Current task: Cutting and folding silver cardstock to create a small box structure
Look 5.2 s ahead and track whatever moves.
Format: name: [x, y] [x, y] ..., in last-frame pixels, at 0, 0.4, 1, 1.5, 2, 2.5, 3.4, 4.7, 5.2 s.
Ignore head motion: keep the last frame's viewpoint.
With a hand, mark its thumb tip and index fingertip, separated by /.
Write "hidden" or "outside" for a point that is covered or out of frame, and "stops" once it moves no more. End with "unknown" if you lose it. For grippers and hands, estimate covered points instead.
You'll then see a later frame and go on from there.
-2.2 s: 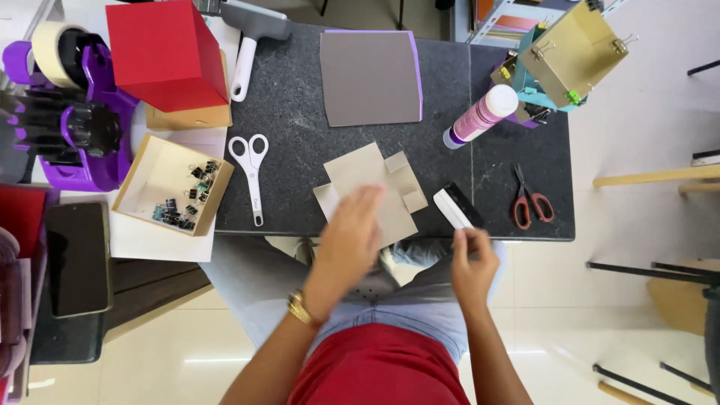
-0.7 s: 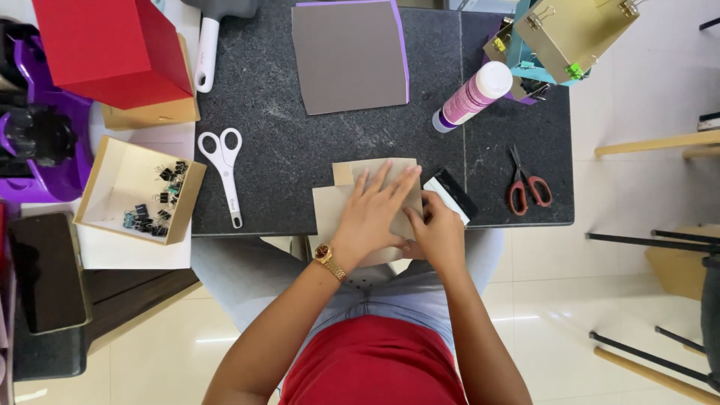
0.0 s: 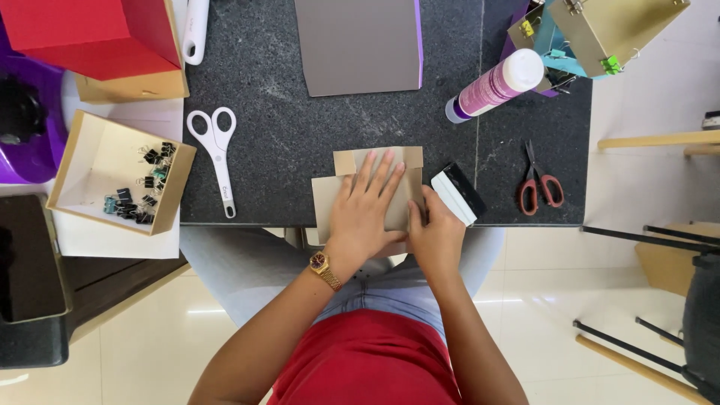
silver cardstock box blank: [371, 200] [369, 201] [369, 185] [367, 179] stops
left hand: [405, 239]/[402, 166] [401, 237]/[400, 175] [394, 199]/[400, 164] [393, 200]/[399, 161] [392, 198]/[398, 158] [385, 204]/[390, 163] [389, 200]/[391, 159] [387, 207]/[392, 162] [386, 209]/[392, 162]
right hand: [412, 203]/[421, 188] [412, 204]/[422, 188] [407, 188]/[417, 170] [409, 195]/[414, 173] [407, 203]/[412, 183] [380, 220]/[395, 183] [396, 209]/[391, 184] [412, 211]/[397, 195] [409, 216]/[398, 196]

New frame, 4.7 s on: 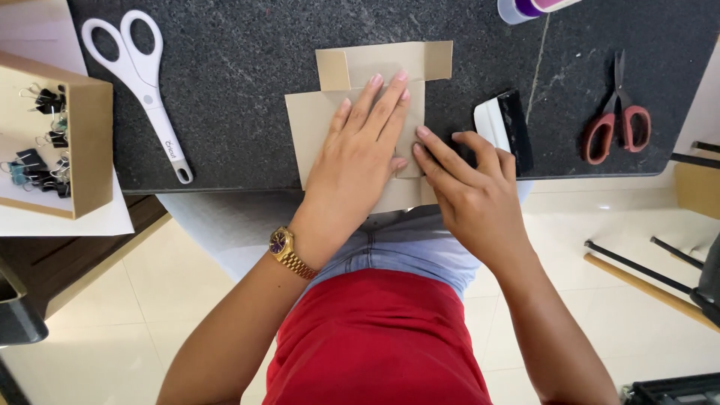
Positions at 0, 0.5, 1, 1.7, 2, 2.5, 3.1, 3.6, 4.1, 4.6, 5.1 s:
black and white scraper: [503, 132] [503, 132] [503, 132] [503, 132] [503, 132] [503, 132] [503, 126] [441, 137] [435, 144] [432, 162] [431, 121]
left hand: [399, 161]/[408, 96] [398, 164]/[409, 96] [401, 163]/[409, 94] [409, 169]/[422, 106] [407, 162]/[422, 104] [406, 166]/[425, 105] [416, 168]/[422, 100] [415, 172]/[417, 99] [416, 177]/[417, 100] [415, 177]/[417, 99] [414, 176]/[410, 94]
right hand: [434, 170]/[414, 149] [429, 175]/[416, 149] [430, 180]/[423, 166] [432, 178]/[421, 165] [433, 177]/[421, 164] [432, 180]/[422, 165] [485, 129]/[517, 101] [423, 145]/[429, 113] [424, 159]/[421, 128] [423, 171]/[420, 140] [423, 124]/[435, 101]

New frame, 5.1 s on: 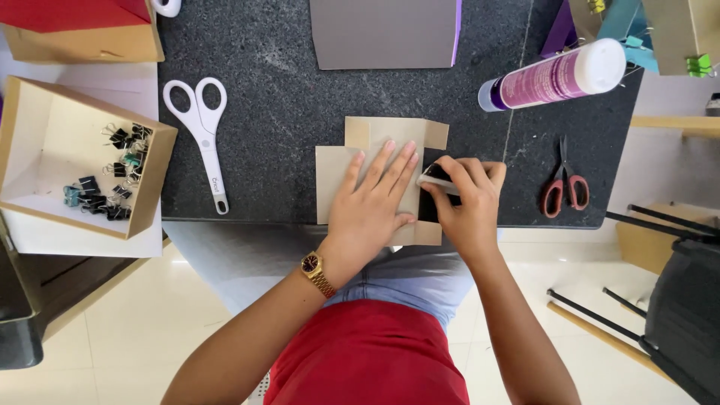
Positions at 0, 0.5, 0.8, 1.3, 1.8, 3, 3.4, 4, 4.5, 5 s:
silver cardstock box blank: [378, 182] [377, 181] [378, 181] [379, 182] [384, 202] [508, 362] [511, 371] [481, 388] [468, 402] [466, 398]
black and white scraper: [440, 180] [437, 155] [440, 151] [447, 209] [517, 210] stops
left hand: [413, 220]/[415, 156] [414, 219]/[415, 156] [414, 220]/[416, 156] [413, 223]/[419, 157] [409, 249]/[432, 183] outside/[453, 391] outside outside outside outside
right hand: [424, 179]/[435, 163] [426, 153]/[441, 142] [427, 151]/[443, 141] [431, 204]/[443, 185] [483, 223]/[507, 206] [510, 366]/[526, 326] [509, 366]/[525, 328] [487, 365]/[500, 327] [478, 372]/[487, 322] [474, 381]/[490, 325]

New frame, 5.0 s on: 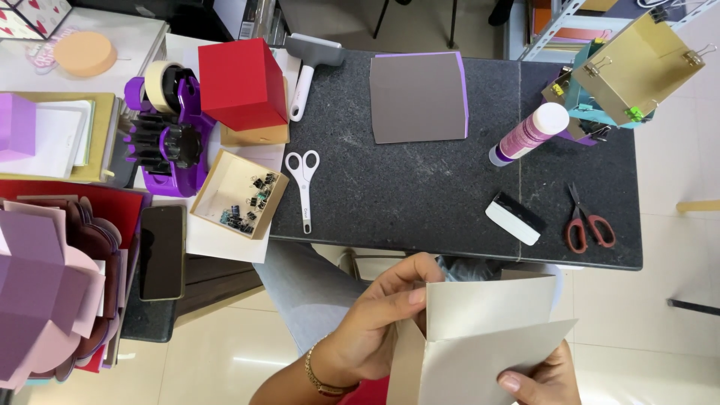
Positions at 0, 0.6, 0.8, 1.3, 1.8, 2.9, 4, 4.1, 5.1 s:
silver cardstock box blank: [478, 345] [469, 327] [468, 321] [469, 316] [472, 249] [416, 202] [413, 189] stops
left hand: [428, 291]/[433, 295] [403, 261]/[411, 262] [403, 284]/[413, 245] [412, 275]/[414, 231] [351, 238]/[354, 191] [390, 242]/[402, 213] [400, 221]/[393, 201] [399, 221]/[394, 203] [383, 250]/[387, 237]
right hand: [505, 379]/[517, 329] [500, 358]/[505, 326] [498, 349]/[506, 320] [512, 343]/[515, 316] [505, 293]/[477, 289] [441, 244]/[440, 232] [429, 225]/[426, 210] [412, 243]/[403, 224] [391, 255]/[397, 218]

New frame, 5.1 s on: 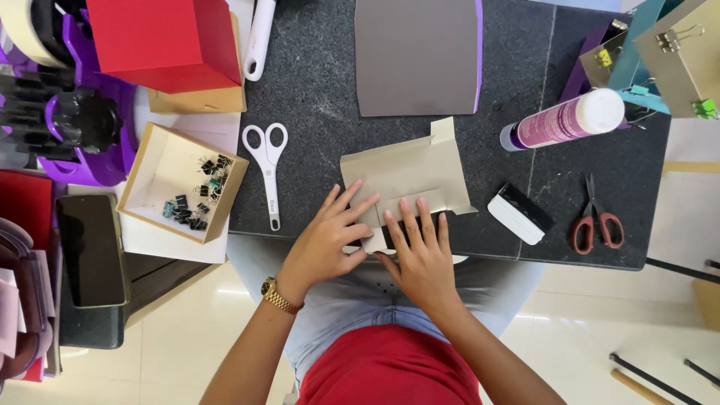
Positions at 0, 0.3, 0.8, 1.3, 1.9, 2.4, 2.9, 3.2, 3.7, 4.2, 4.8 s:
silver cardstock box blank: [407, 180] [407, 181] [406, 182] [405, 179] [415, 194] [415, 193] stops
black and white scraper: [520, 214] [520, 214] [520, 214] [520, 214] [520, 214] [520, 214] [513, 204] [493, 215] [481, 208] [470, 207] [468, 177]
left hand: [368, 250]/[373, 238] [368, 252]/[373, 237] [376, 260]/[384, 225] [376, 237]/[395, 221] [433, 234]/[443, 207] [424, 210]/[441, 186] [427, 209]/[449, 181] [445, 208]/[452, 175] [447, 209]/[451, 174] stops
right hand: [376, 252]/[385, 213] [379, 251]/[385, 213] [382, 250]/[386, 212] [388, 254]/[397, 220] [442, 221]/[444, 197] [437, 223]/[441, 202] [501, 204]/[525, 191] [487, 213]/[510, 200] [472, 216]/[489, 190] [451, 205]/[467, 184] [458, 168]/[472, 165]

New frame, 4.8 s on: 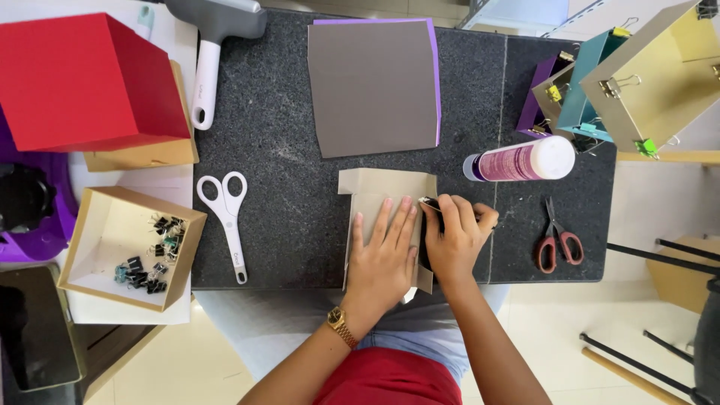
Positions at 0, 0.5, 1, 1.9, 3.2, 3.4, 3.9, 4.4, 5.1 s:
silver cardstock box blank: [386, 230] [387, 230] [386, 231] [385, 230] [386, 235] [380, 234] [389, 240] [385, 250] [402, 301]
black and white scraper: [434, 211] [434, 215] [435, 226] [433, 252] [492, 267] [514, 295] [545, 379] stops
pink glue bottle: [519, 161] [519, 161] [519, 161] [519, 161] [519, 161] [519, 161] [519, 161] [519, 161] [524, 221]
left hand: [414, 248]/[415, 208] [414, 249]/[415, 208] [411, 249]/[416, 208] [407, 246]/[417, 210] [431, 260]/[407, 211] [411, 262]/[405, 206] [365, 274]/[372, 270] [382, 322]/[371, 284] [429, 319]/[427, 280]
right hand: [424, 202]/[437, 200] [428, 209]/[438, 207] [424, 218]/[436, 209] [423, 253]/[424, 229] [464, 227]/[487, 212] [478, 240]/[502, 228] [415, 293]/[405, 278] [423, 296]/[409, 287] [515, 232]/[539, 213]

